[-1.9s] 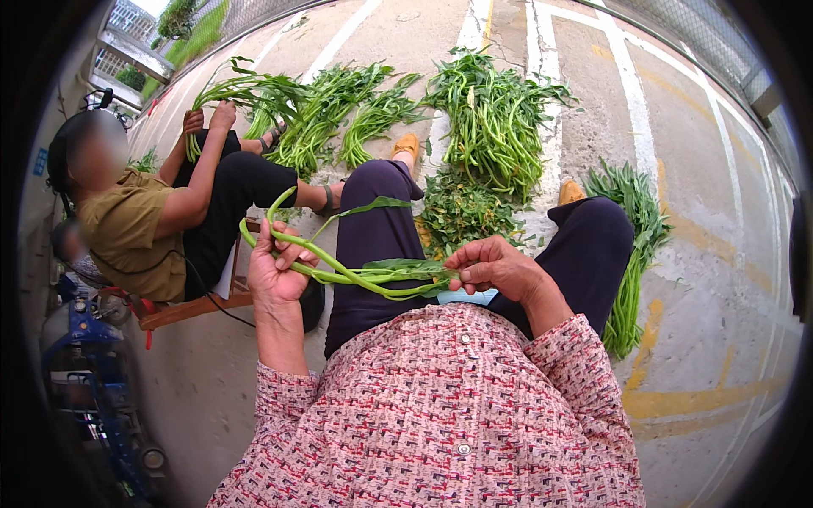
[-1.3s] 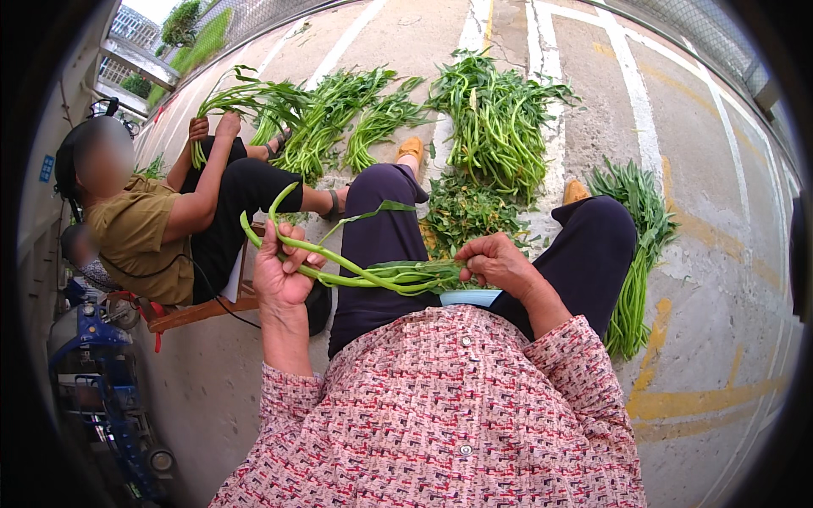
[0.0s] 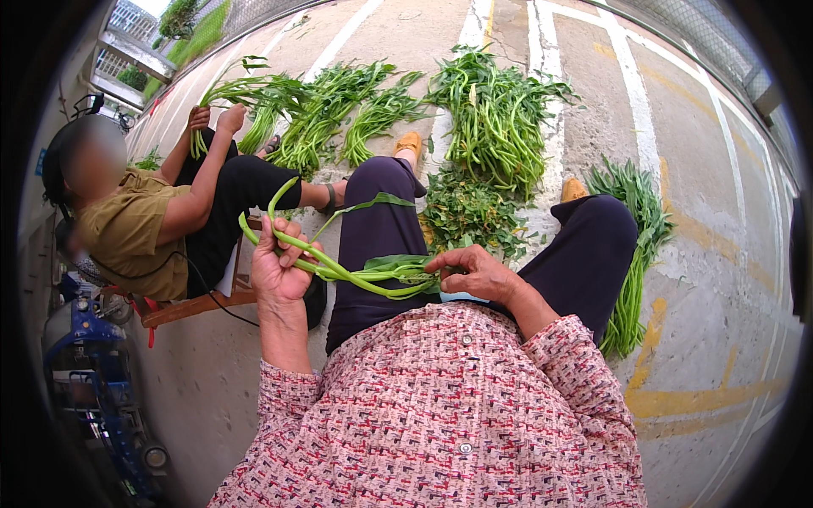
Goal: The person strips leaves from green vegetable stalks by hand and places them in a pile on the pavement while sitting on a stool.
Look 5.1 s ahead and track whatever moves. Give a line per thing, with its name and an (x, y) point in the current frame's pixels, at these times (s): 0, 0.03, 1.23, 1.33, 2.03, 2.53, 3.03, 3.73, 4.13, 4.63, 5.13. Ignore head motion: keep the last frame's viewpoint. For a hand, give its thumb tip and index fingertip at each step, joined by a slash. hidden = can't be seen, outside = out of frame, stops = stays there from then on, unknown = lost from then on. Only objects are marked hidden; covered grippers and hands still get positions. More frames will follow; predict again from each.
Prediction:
bunch of green water spinach stalks: (343, 272) (343, 272) (342, 268) (342, 267) (344, 265) (347, 258) (344, 262) (348, 258) (353, 251) (343, 260) (353, 254)
right hand: (442, 285)/(428, 273) (441, 285)/(428, 273) (454, 261)/(449, 270) (453, 256)/(450, 268) (435, 276)/(429, 278) (443, 278)/(436, 282) (453, 263)/(439, 263) (433, 283)/(431, 282) (441, 273)/(442, 278) (450, 249)/(452, 262) (427, 281)/(420, 282)

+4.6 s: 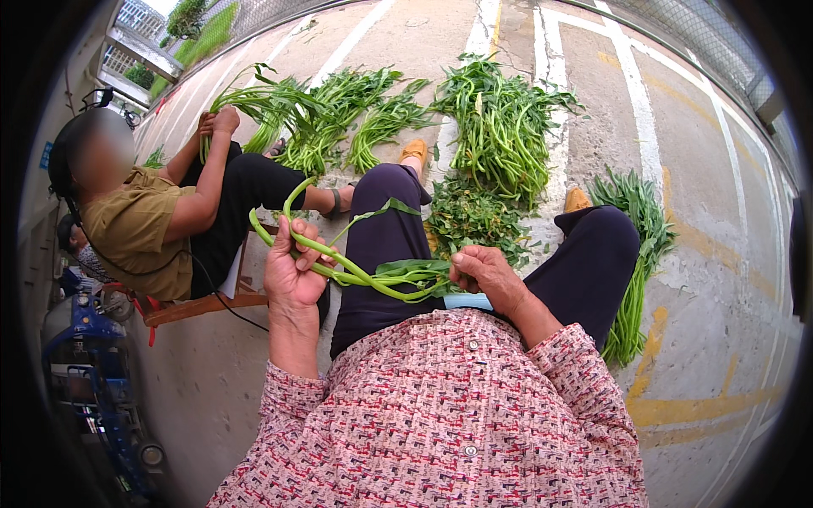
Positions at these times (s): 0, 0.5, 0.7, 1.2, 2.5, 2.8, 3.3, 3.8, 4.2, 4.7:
bunch of green water spinach stalks: (349, 267) (360, 262) (360, 260) (353, 260) (372, 259) (370, 252) (363, 256) (377, 258) (362, 249) (368, 240)
left hand: (280, 217)/(294, 229) (295, 210)/(313, 223) (295, 207)/(312, 222) (272, 210)/(291, 222) (301, 208)/(322, 225) (301, 213)/(324, 231) (304, 219)/(324, 234) (321, 219)/(346, 234) (311, 219)/(338, 233) (335, 220)/(339, 223)
right hand: (455, 258)/(456, 271) (433, 289)/(425, 289) (434, 292)/(432, 297) (466, 260)/(461, 265) (439, 289)/(437, 292) (455, 271)/(453, 281) (456, 255)/(455, 266) (441, 284)/(438, 295) (444, 293)/(443, 297) (450, 289)/(449, 291)

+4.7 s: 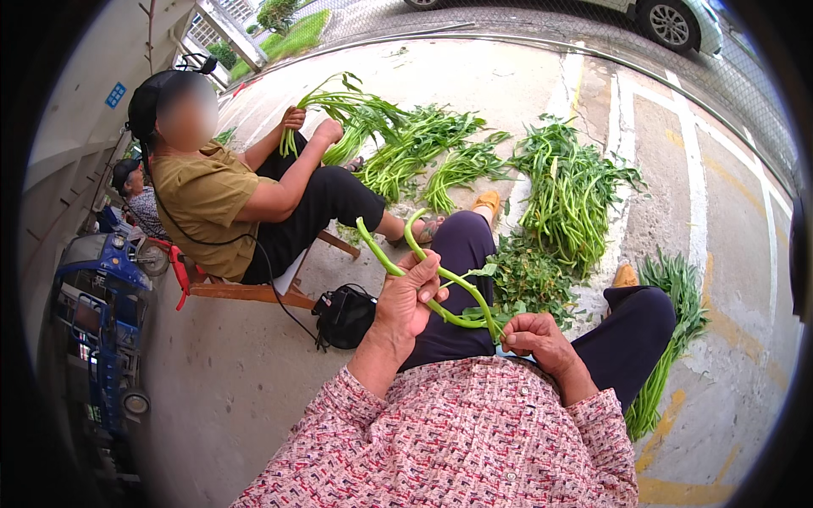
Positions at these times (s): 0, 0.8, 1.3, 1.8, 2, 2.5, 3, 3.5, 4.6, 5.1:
bunch of green water spinach stalks: (451, 278) (460, 286) (458, 287) (451, 295) stops
left hand: (429, 254)/(430, 257) (427, 256)/(436, 249) (431, 262)/(440, 253) (419, 258)/(428, 247) (419, 259)/(427, 243) (422, 258)/(432, 243) (426, 258)/(435, 244) (426, 258)/(435, 243) (429, 263)/(439, 245) (439, 272)/(446, 250)
right hand: (510, 337)/(508, 339) (512, 331)/(508, 331) (516, 321)/(511, 324) (548, 296)/(545, 297) (559, 282)/(556, 275) (519, 314)/(512, 305) (505, 336)/(497, 334) (508, 341)/(500, 340) (512, 327)/(502, 330) (505, 338)/(500, 344)

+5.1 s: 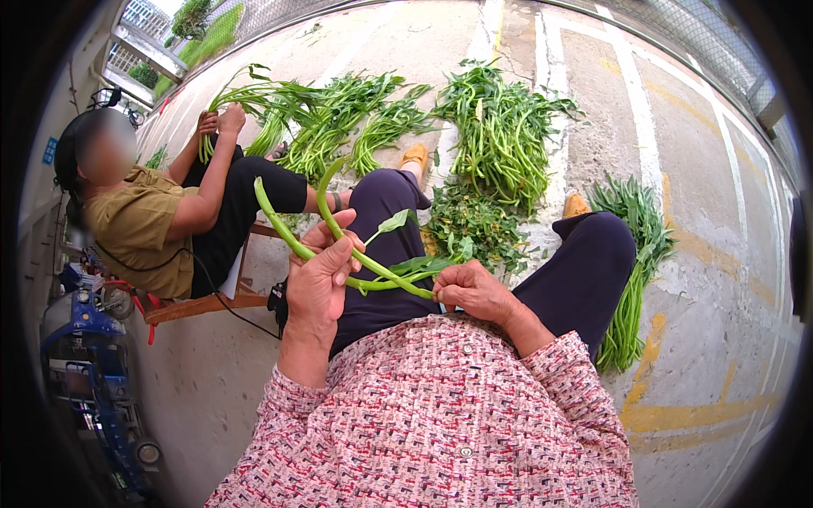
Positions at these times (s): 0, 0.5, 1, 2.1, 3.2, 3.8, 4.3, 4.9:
bunch of green water spinach stalks: (368, 263) (351, 272) (359, 273) (359, 271) (378, 273) (355, 259) (354, 257) (341, 252)
left hand: (345, 239)/(350, 214) (324, 235)/(328, 210) (328, 236)/(333, 211) (335, 232)/(339, 206) (368, 245)/(373, 219) (273, 222)/(282, 216) (264, 230)/(274, 229) (268, 227)/(285, 223)
right hand: (441, 294)/(439, 301) (460, 280)/(466, 287) (455, 263)/(453, 276) (447, 281)/(444, 289) (429, 309)/(435, 311) (487, 243)/(484, 248) (491, 247)/(489, 241) (470, 262)/(463, 261)

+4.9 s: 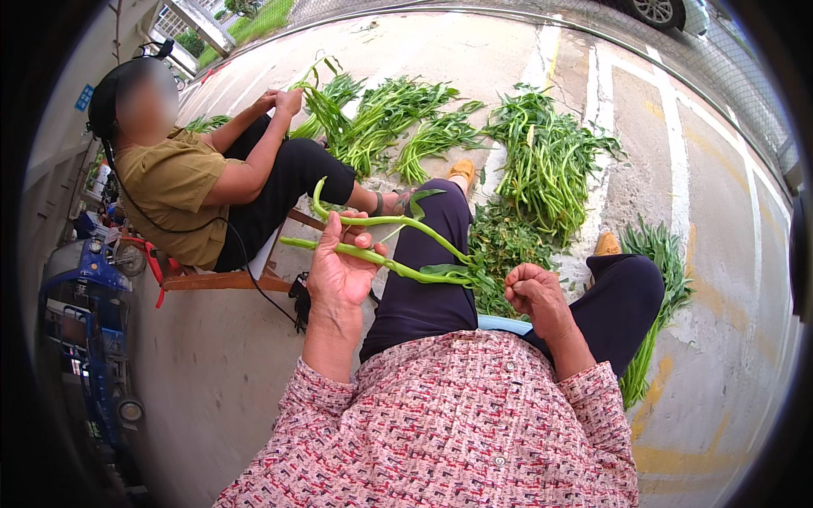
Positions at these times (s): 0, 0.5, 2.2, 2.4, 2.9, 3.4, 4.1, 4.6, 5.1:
bunch of green water spinach stalks: (400, 254) (399, 256) (420, 265) (429, 248) (385, 211) (376, 218) (458, 215) (481, 209) (462, 220)
left hand: (328, 215)/(346, 214) (331, 223)/(360, 219) (434, 251)/(439, 218) (414, 212)/(433, 197) (337, 134)/(363, 135) (329, 129)/(357, 157) (434, 149)/(463, 165) (499, 221)/(496, 212) (466, 210)/(470, 205)
right hand: (517, 284)/(512, 282) (465, 290)/(462, 296) (444, 292)/(448, 278) (455, 280)/(461, 269) (505, 225)/(499, 218) (515, 233)/(508, 234) (461, 274)/(478, 256) (489, 251)/(501, 252) (503, 239)/(503, 229)

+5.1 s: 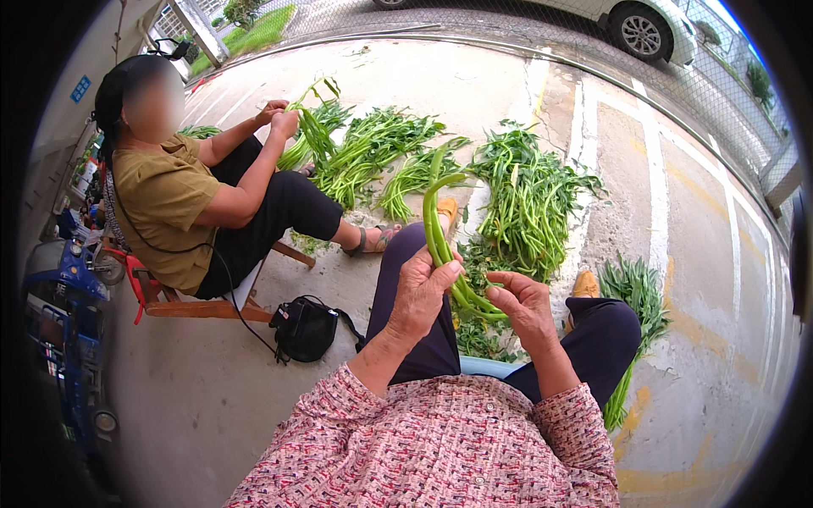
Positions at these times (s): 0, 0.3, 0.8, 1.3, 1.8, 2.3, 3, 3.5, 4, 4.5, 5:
bunch of green water spinach stalks: (451, 273) (453, 289) (466, 286) (457, 286) (458, 290) (420, 283) (406, 262) (410, 266) (406, 256) (405, 262) (411, 264)
left hand: (456, 263)/(459, 258) (449, 267)/(454, 262) (473, 296)/(480, 284) (467, 293)/(478, 279) (471, 263)/(476, 260) (422, 245)/(427, 242) (404, 232)/(406, 227) (419, 229)/(420, 224) (395, 216)/(398, 212) (399, 222)/(401, 218) (405, 222)/(407, 217)
right hand: (489, 291)/(488, 279) (516, 295)/(508, 294) (478, 320)/(481, 313) (501, 308)/(498, 319) (504, 330)/(501, 347) (516, 331)/(505, 341) (534, 278)/(518, 288) (530, 280)/(520, 291) (554, 256)/(540, 250) (536, 258)/(523, 244) (526, 261)/(526, 243)

